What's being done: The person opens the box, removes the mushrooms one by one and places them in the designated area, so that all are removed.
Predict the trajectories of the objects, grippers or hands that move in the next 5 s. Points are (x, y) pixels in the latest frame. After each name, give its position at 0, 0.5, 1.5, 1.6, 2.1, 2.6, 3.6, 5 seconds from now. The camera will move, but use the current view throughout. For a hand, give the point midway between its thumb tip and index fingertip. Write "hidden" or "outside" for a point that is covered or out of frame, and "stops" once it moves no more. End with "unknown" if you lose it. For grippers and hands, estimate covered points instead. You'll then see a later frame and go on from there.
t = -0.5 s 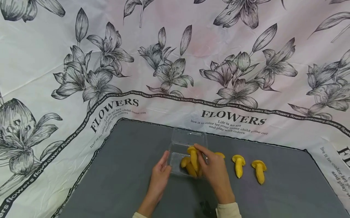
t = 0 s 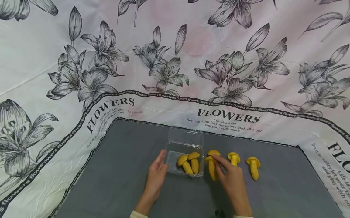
yellow mushroom: (212, 168) (213, 176) (222, 178) stops
yellow mushroom: (185, 164) (185, 164) (185, 164) (185, 164) (186, 167) (186, 167) (232, 169) (235, 186)
right hand: (215, 158) (218, 166) (209, 155) (202, 152) (187, 160) (186, 160) (235, 160) (237, 178)

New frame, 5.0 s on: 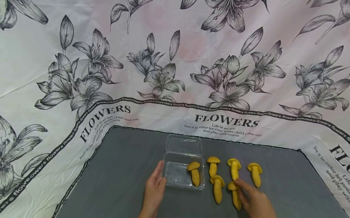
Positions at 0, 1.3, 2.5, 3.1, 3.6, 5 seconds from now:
yellow mushroom: (195, 173) (193, 178) (190, 176) (194, 171) (214, 169) (256, 195)
right hand: (237, 186) (193, 172) (193, 169) (197, 163) (218, 159) (255, 188)

